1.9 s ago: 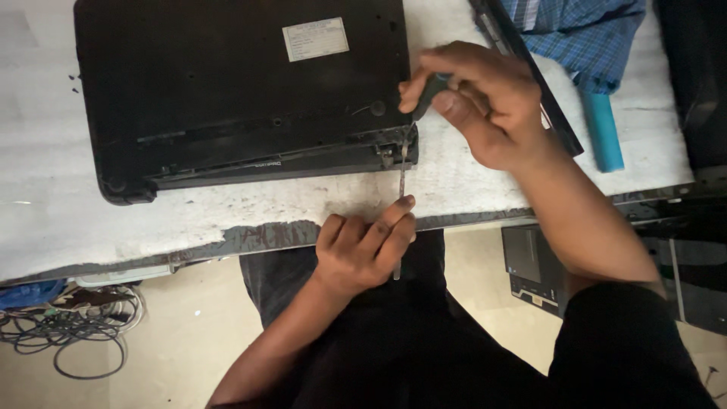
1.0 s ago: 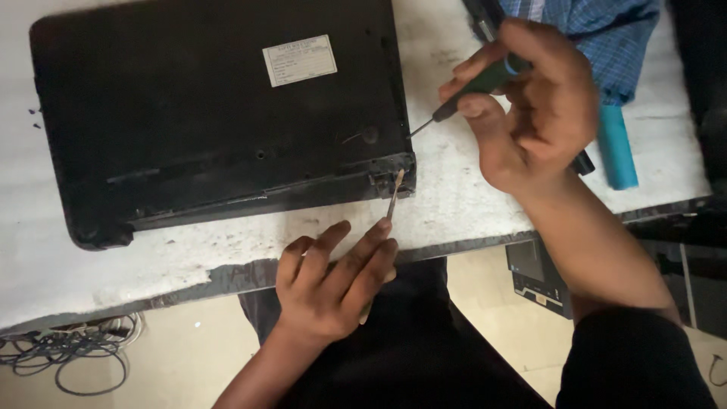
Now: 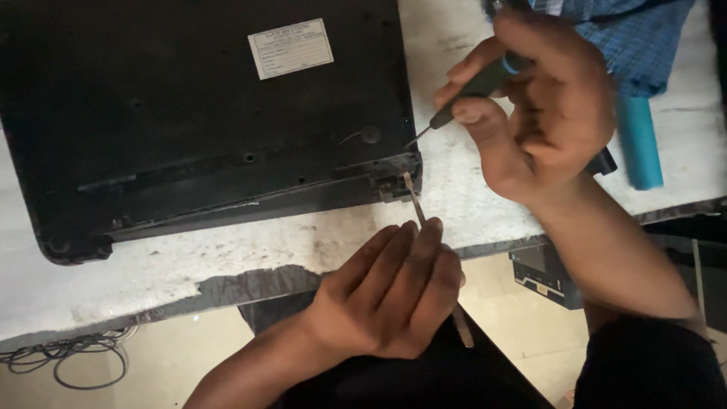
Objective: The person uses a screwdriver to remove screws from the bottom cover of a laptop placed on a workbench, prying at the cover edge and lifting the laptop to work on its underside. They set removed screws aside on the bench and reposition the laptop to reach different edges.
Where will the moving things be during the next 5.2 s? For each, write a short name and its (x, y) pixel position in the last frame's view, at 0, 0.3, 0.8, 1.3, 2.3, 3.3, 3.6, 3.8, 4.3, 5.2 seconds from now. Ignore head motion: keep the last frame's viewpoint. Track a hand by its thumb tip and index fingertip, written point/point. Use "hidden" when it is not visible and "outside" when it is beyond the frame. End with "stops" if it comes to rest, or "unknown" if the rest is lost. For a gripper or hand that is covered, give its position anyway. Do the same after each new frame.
dark green precision screwdriver: (462, 99) (468, 118) (462, 126) (456, 130) (445, 144) (441, 126) (448, 133) (449, 148) (457, 125) (461, 126)
thin metal pry tool: (437, 259) (422, 257) (416, 259) (415, 260) (400, 260) (248, 233) (249, 231) (249, 233) (328, 140) (383, 124)
left hand: (447, 256)/(433, 252) (437, 266)/(426, 261) (425, 262)/(413, 264) (429, 265)/(416, 264) (420, 271)/(402, 265) (259, 236)/(260, 230) (249, 226)/(259, 222) (248, 232)/(257, 226) (327, 140)/(345, 139) (407, 121)/(400, 127)
right hand: (462, 97)/(511, 22) (469, 124)/(520, 55) (454, 130)/(496, 70) (440, 142)/(485, 79) (429, 177)/(444, 125) (434, 149)/(452, 88) (455, 168)/(460, 106) (460, 149)/(461, 104) (499, 100)/(478, 85) (493, 109)/(470, 93)

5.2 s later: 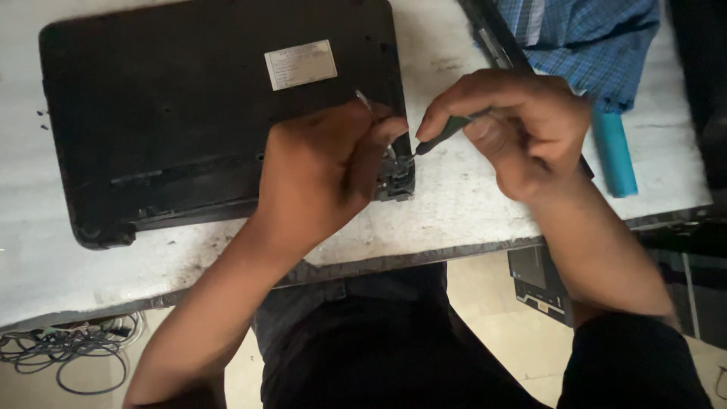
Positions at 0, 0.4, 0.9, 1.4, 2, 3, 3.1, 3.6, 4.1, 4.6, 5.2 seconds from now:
dark green precision screwdriver: (445, 132) (448, 100) (439, 122) (435, 118) (487, 88) hidden hidden (396, 154) (455, 100) (435, 114) (431, 128)
thin metal pry tool: (378, 128) (367, 134) (354, 139) (312, 121) outside outside outside outside outside (6, 197) (8, 196)
left hand: (398, 126)/(392, 131) (431, 159)/(413, 150) (373, 143)/(367, 148) (303, 102)/(317, 116) outside outside outside outside outside/(5, 205) outside/(18, 198) outside/(18, 195)
right hand: (472, 118)/(452, 104) (472, 76)/(463, 46) (454, 118)/(459, 69) (428, 119)/(452, 62) (487, 30)/(475, 34) (468, 259)/(463, 253) (464, 260)/(458, 249) (419, 178)/(358, 129) (523, 25)/(482, 61) (488, 49)/(450, 85) (482, 68)/(443, 96)

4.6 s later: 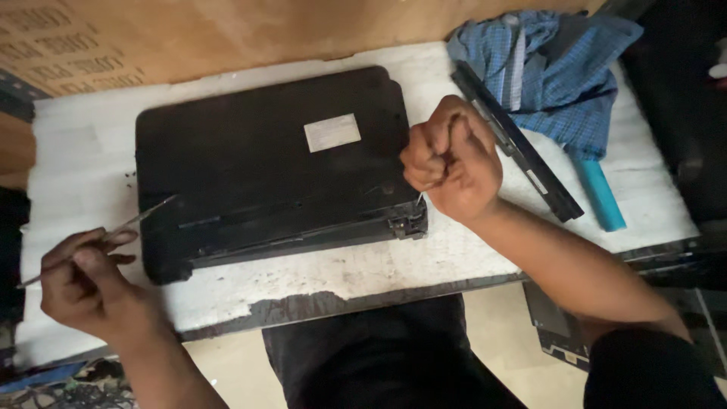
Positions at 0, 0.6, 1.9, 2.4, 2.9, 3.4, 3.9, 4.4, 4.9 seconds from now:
dark green precision screwdriver: (436, 167) (434, 177) (420, 177) (415, 179) (411, 166) (408, 151) (420, 178) stops
right hand: (471, 120)/(446, 145) (467, 133)/(441, 154) (431, 188)/(420, 170) (429, 186)/(412, 162) (403, 170)/(388, 138) (406, 126)/(389, 89) (425, 176)/(418, 159) (419, 182)/(411, 169) (430, 167)/(406, 154)

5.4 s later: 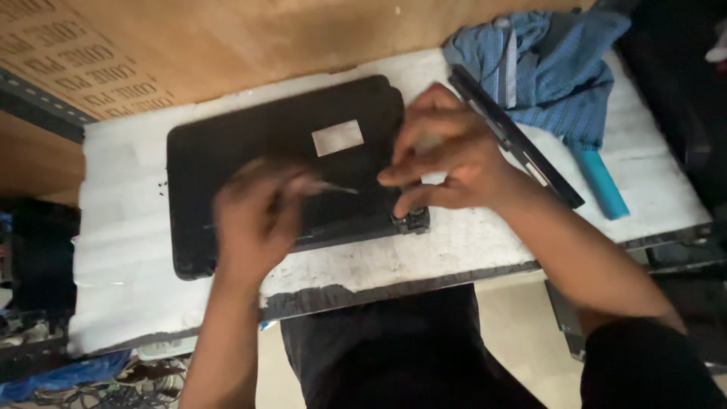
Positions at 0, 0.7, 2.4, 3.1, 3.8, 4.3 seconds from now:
dark green precision screwdriver: (409, 184) (413, 159) (423, 137) (413, 151) (426, 123) (443, 117)
thin metal pry tool: (298, 182) (347, 141) hidden (107, 251) (125, 230) (137, 216)
black laptop: (295, 174) (295, 174) (295, 174) (295, 174) (308, 164) (321, 153)
left hand: (299, 183)/(300, 184) (354, 133)/(352, 140) (110, 150)/(122, 153) (25, 243)/(98, 253) (135, 146)/(165, 189) (68, 223)/(148, 226)
right hand: (399, 212)/(389, 182) (411, 134)/(403, 116) (395, 134)/(385, 109) (385, 141)/(377, 119) (404, 87)/(401, 72) (416, 88)/(413, 74)

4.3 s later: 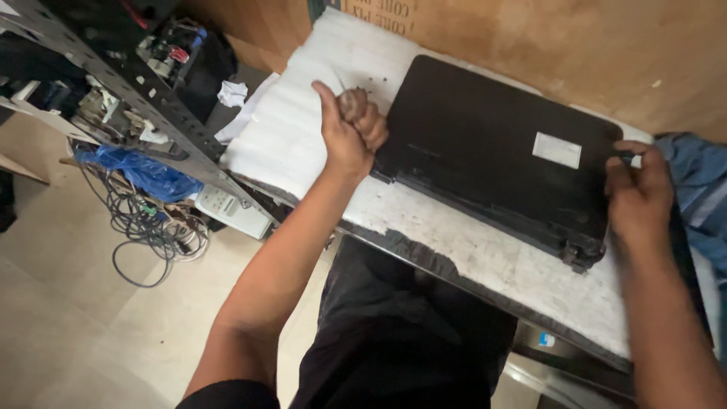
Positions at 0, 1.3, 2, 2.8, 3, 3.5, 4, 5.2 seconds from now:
thin metal pry tool: (350, 105) (393, 121) (356, 123) (322, 163) (322, 158) (318, 152) (333, 163) (332, 186)
left hand: (308, 75)/(347, 118) (418, 83)/(411, 98) (353, 82)/(356, 110) (316, 148)/(332, 177) (318, 146)/(328, 173) (318, 158)/(328, 152) (324, 170)/(330, 178) (386, 168)/(380, 153)
right hand: (610, 160)/(616, 148) (598, 164)/(607, 146) (598, 165)/(607, 147) (597, 165)/(608, 150) (598, 164)/(608, 150) (593, 166)/(605, 150) stops

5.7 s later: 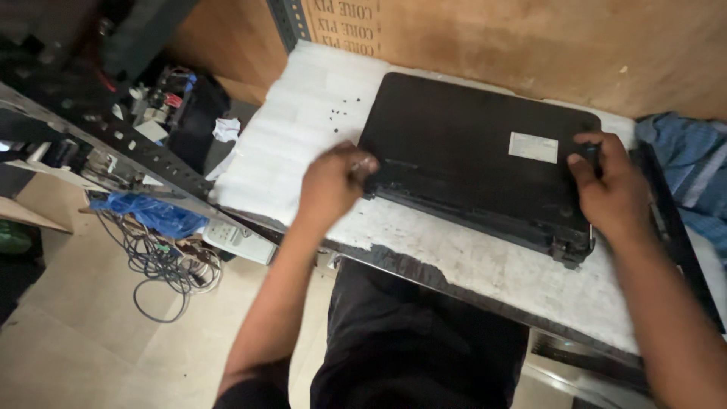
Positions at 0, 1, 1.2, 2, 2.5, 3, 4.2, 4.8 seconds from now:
dark green precision screwdriver: (591, 182) (538, 197) (449, 133) (353, 135) (339, 143) stops
thin metal pry tool: (350, 173) (309, 158) (309, 164) stops
left hand: (372, 169)/(374, 164) (331, 136)/(338, 122) (331, 142)/(340, 133) (332, 133)/(334, 125) (358, 147)/(366, 128) (369, 151)/(366, 125) (367, 150)/(363, 128) (363, 141)/(364, 124)
right hand: (573, 160)/(585, 140) (504, 191)/(510, 156) (418, 143)/(432, 94) (322, 144)/(328, 95) (323, 138)/(304, 107) (320, 132)/(304, 104) (328, 127)/(311, 97) (316, 140)/(302, 101)

